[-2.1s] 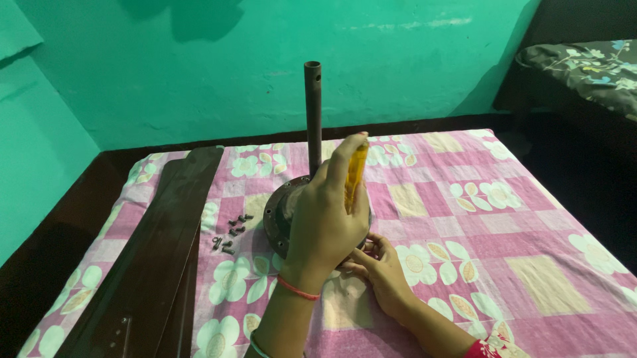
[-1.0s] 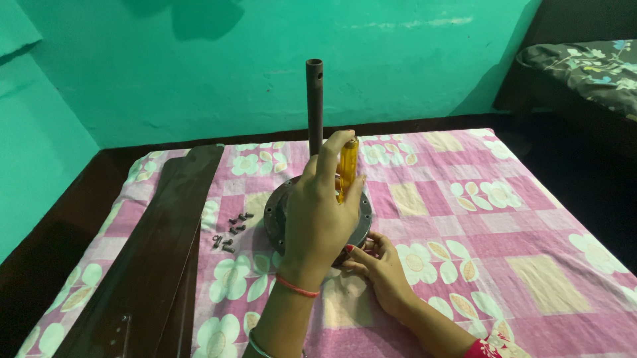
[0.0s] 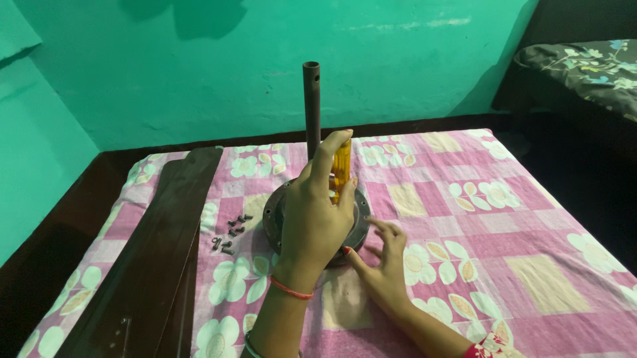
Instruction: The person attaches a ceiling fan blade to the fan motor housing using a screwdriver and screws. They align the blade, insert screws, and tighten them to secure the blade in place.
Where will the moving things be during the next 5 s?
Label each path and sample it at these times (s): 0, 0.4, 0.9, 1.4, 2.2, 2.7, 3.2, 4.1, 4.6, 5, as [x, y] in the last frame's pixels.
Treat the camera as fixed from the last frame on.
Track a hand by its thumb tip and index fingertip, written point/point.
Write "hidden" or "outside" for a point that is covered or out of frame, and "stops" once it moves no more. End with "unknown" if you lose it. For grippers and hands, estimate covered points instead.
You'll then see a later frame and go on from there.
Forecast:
yellow-handled screwdriver: [339, 186] [347, 185] [346, 185] [350, 189] [352, 188] [351, 186] [349, 188] [349, 187] [349, 187] [346, 179]
left hand: [355, 178]/[345, 133] [362, 182]/[358, 130] [361, 179]/[356, 128] [372, 185]/[362, 134] [370, 184]/[361, 136] [368, 181]/[356, 135] [367, 179]/[355, 134] [368, 180]/[355, 131] [363, 177]/[357, 130] [362, 172]/[340, 130]
right hand: [349, 253]/[367, 222] [345, 257]/[347, 242] [346, 255]/[348, 244] [346, 255]/[347, 243] [347, 254]/[348, 244] [348, 254]/[348, 243] [347, 253]/[348, 244] [346, 255]/[349, 244] [346, 256]/[349, 245] [355, 249]/[353, 240]

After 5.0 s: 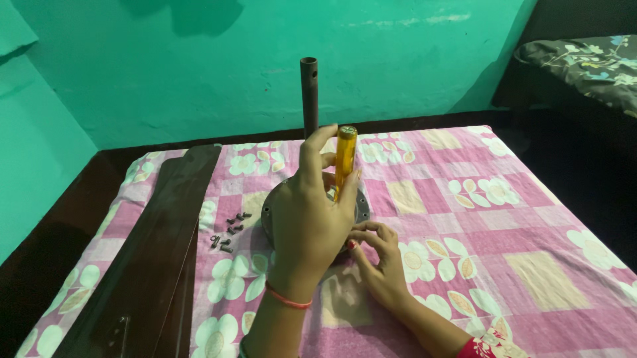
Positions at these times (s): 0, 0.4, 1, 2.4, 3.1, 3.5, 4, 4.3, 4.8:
yellow-handled screwdriver: [342, 177] [377, 251] [337, 285] stops
small dark screw: hidden hidden hidden [334, 229] [320, 216] stops
left hand: [358, 170]/[336, 127] [385, 257]/[396, 235] [351, 237]/[354, 235] [333, 233]/[338, 224] [315, 222]/[321, 214] stops
right hand: [353, 247]/[350, 238] [393, 221]/[380, 220] [381, 223]/[376, 217] [346, 241]/[343, 226] [330, 222]/[325, 209] [331, 229]/[325, 211] stops

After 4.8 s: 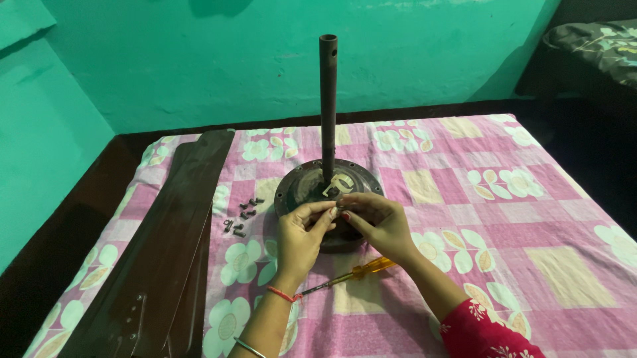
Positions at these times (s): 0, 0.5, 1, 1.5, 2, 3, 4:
small dark screw: [337, 205] [331, 204] [254, 200] [223, 222] [211, 229] hidden hidden
small metal nut: hidden [344, 204] [318, 206] [234, 199] [220, 212] hidden hidden
left hand: [332, 211]/[336, 202] [323, 206]/[326, 198] [250, 201]/[248, 194] [217, 222]/[215, 218] [210, 233]/[211, 228] [200, 212]/[197, 209] [281, 211]/[272, 191]
right hand: [348, 216]/[344, 198] [350, 212]/[346, 201] [325, 214]/[318, 206] [240, 202]/[232, 194] [229, 209]/[222, 206] [218, 214]/[215, 205] [338, 260]/[330, 236]

